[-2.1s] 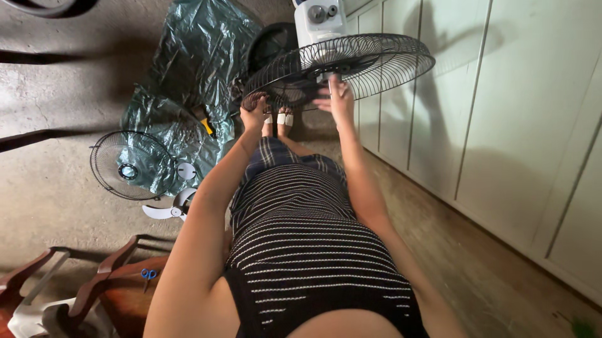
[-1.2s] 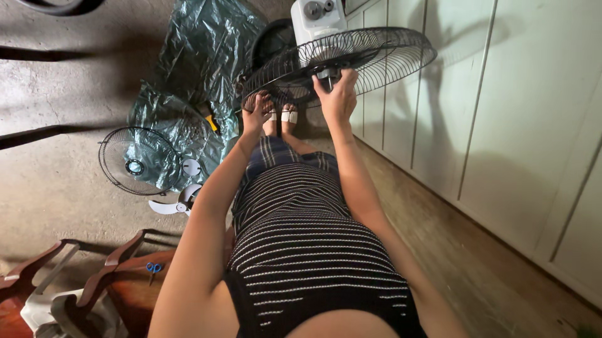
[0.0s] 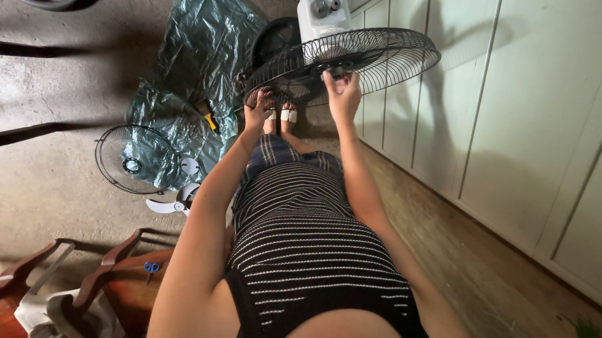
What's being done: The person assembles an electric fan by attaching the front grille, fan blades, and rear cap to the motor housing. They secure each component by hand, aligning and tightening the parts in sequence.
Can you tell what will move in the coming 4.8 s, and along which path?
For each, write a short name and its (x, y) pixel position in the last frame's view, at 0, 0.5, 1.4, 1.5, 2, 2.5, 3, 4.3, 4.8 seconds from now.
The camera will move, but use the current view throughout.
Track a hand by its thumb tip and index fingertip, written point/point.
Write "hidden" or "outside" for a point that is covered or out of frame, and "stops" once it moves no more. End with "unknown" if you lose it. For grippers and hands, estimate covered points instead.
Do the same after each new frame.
black wire rear fan grille: (339, 67) (339, 67) (341, 67) (339, 67) (354, 59) (346, 61) (342, 61) (338, 59) (336, 63)
left hand: (266, 93)/(266, 89) (264, 91)/(266, 88) (265, 90)/(270, 87) (263, 90)/(268, 87) (270, 82)/(262, 82) (266, 81)/(271, 79) (262, 84)/(265, 84) (261, 84)/(263, 84) (262, 87)/(252, 81)
right hand: (325, 75)/(338, 74) (336, 70)/(333, 79) (325, 71)/(344, 74) (334, 69)/(345, 74) (353, 71)/(350, 75) (335, 78)/(347, 75) (322, 77)/(344, 71) (344, 66)/(323, 75) (337, 70)/(325, 75)

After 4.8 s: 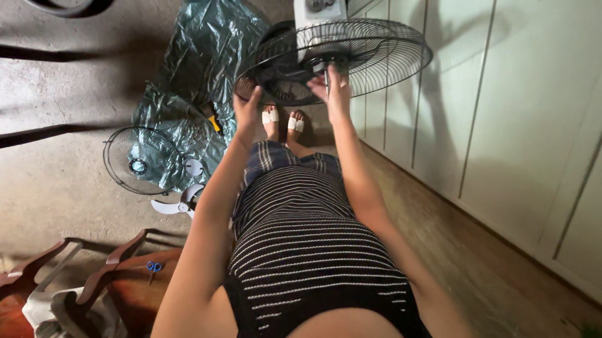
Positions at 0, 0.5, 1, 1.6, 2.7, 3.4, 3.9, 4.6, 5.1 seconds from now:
left hand: (259, 85)/(250, 79) (322, 51)/(334, 21) (317, 31)/(329, 14) (318, 30)/(329, 19) (320, 32)/(330, 17) (321, 34)/(332, 16) (321, 33)/(333, 15) (322, 39)/(332, 16) (325, 39)/(335, 13)
right hand: (333, 68)/(322, 73) (319, 71)/(335, 73) (331, 73)/(326, 74) (330, 69)/(329, 73) (328, 68)/(329, 72) (320, 69)/(332, 73) (317, 73)/(336, 72) (335, 63)/(322, 72) (322, 68)/(335, 76)

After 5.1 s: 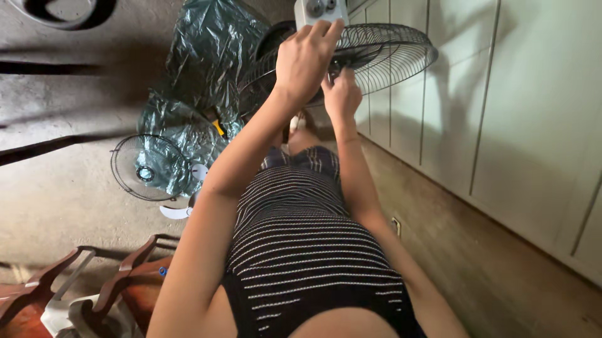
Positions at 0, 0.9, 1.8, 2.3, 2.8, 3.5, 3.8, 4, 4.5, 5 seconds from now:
left hand: (325, 45)/(335, 20) (326, 52)/(336, 23) (326, 54)/(337, 29) (325, 48)/(334, 29) (350, 100)/(364, 82) (324, 70)/(325, 80) (324, 67)/(318, 75) (330, 67)/(308, 73) (333, 67)/(340, 71) (336, 60)/(332, 64)
right hand: (323, 71)/(337, 78) (325, 71)/(339, 73) (340, 64)/(327, 72) (346, 69)/(328, 78) (337, 115)/(342, 109) (337, 69)/(333, 75) (340, 65)/(332, 70) (337, 70)/(329, 68) (364, 85)/(365, 73) (383, 35)/(384, 17)

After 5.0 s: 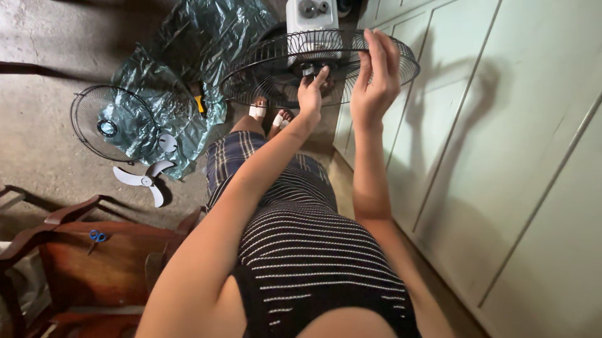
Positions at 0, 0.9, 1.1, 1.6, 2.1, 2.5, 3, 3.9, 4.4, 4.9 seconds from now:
grey three-blade fan propeller: (147, 180) (147, 180) (147, 180) (147, 180) (147, 180) (147, 180) (142, 184) (107, 193) (86, 190) (263, 162)
left hand: (326, 69)/(322, 73) (183, 150)/(191, 143) (162, 182)/(170, 175) (160, 202)/(167, 196) (159, 192)/(164, 191) (153, 176)/(156, 180) (160, 176)/(162, 184) (145, 184)/(127, 187) (136, 168)/(111, 155) (264, 144)/(265, 127)
right hand: (366, 52)/(369, 34) (157, 176)/(140, 166) (165, 210)/(151, 203) (161, 193)/(154, 185) (173, 164)/(173, 161) (181, 150)/(179, 148) (167, 159)/(167, 159) (162, 147)/(157, 143) (137, 175)/(129, 149) (271, 141)/(299, 139)

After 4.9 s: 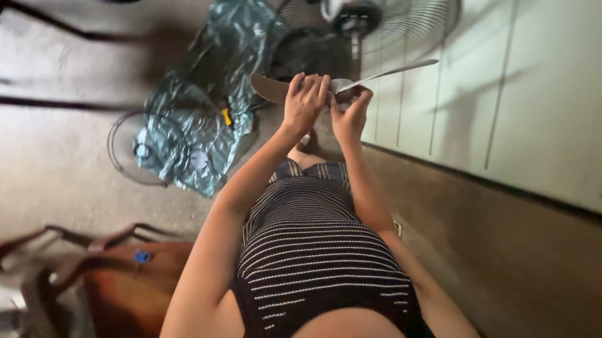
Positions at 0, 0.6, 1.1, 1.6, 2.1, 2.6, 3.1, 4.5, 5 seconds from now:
black wire rear fan grille: (369, 17) (369, 17) (371, 22) (375, 12) (374, 4) outside stops
grey three-blade fan propeller: (339, 91) (397, 49) (383, 22) (372, 10) (368, 8) (366, 17) outside (366, 14) outside
left hand: (323, 95)/(326, 74) (356, 14)/outside outside outside outside outside (353, 40)/(362, 26) (337, 70)/(336, 63) (336, 39)/(340, 33)
right hand: (328, 95)/(356, 87) (354, 97)/(390, 89) (347, 80)/(366, 71) (346, 70)/(361, 63) (342, 71)/(365, 61) (338, 76)/(368, 63) (336, 80)/(362, 69) (336, 56)/(368, 42) (334, 46)/(370, 37)

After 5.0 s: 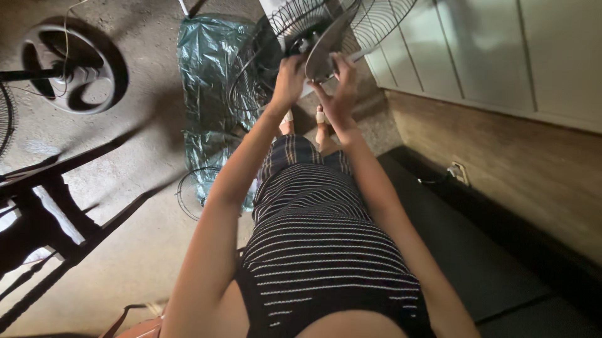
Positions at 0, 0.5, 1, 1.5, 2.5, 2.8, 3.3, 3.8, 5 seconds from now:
black wire rear fan grille: (318, 39) (332, 40) (334, 38) (338, 40) (328, 47) stops
grey three-blade fan propeller: (321, 68) (321, 72) (324, 71) (332, 67) (334, 70) (332, 71) (331, 71) (331, 62) (331, 79)
left hand: (305, 63)/(304, 51) (326, 38)/outside (327, 45)/outside (326, 34)/outside (333, 89)/(324, 62) (331, 87)/(326, 71) (335, 86)/(322, 65) (332, 86)/(319, 57) (336, 107)/(314, 83)
right hand: (307, 83)/(338, 55) (311, 86)/(336, 60) (313, 84)/(334, 60) (335, 70)/(338, 70) (344, 82)/(344, 73) (337, 84)/(340, 77) (344, 79)/(335, 59) (343, 75)/(334, 41) (365, 91)/(346, 56)

